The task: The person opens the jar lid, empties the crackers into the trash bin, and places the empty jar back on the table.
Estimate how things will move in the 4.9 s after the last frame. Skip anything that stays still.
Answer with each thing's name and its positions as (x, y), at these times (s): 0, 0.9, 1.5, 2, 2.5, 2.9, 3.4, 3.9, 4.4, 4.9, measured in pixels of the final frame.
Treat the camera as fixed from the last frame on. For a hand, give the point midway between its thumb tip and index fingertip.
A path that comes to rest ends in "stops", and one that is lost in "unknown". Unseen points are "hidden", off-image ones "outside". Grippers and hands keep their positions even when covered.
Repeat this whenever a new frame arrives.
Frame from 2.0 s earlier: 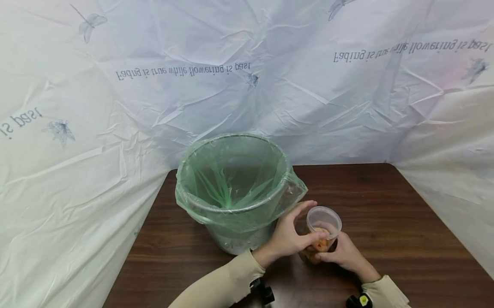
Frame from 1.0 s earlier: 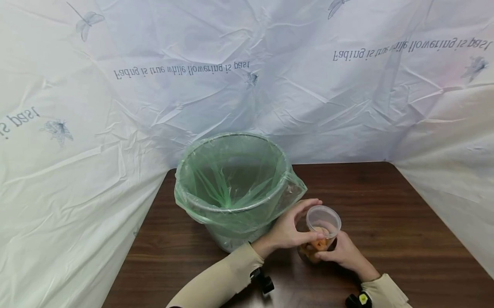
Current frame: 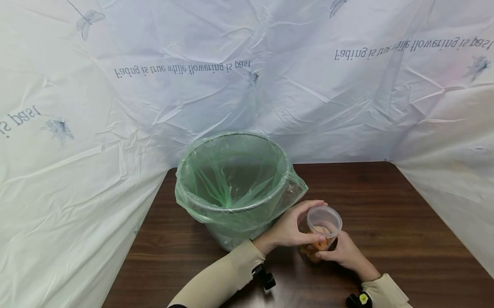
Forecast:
translucent round plastic jar lid: (324, 222) (325, 220) (324, 218) (322, 216) (320, 219) (316, 223) (312, 234) (303, 248) (298, 256) (296, 264)
left hand: (327, 221) (325, 219) (325, 217) (322, 216) (319, 220) (314, 224) (309, 235) (301, 248) (297, 256) (296, 266)

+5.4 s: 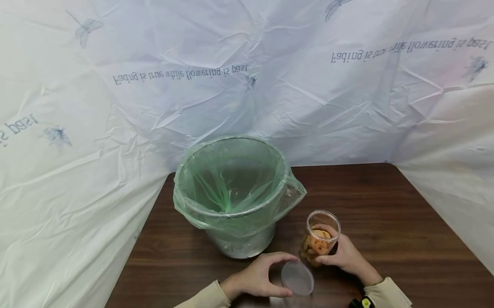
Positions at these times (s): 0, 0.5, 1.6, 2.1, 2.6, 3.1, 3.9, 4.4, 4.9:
left hand: (298, 279) (299, 286) (297, 287) (296, 288) (295, 288) (295, 288) (295, 284) (292, 274) (293, 267)

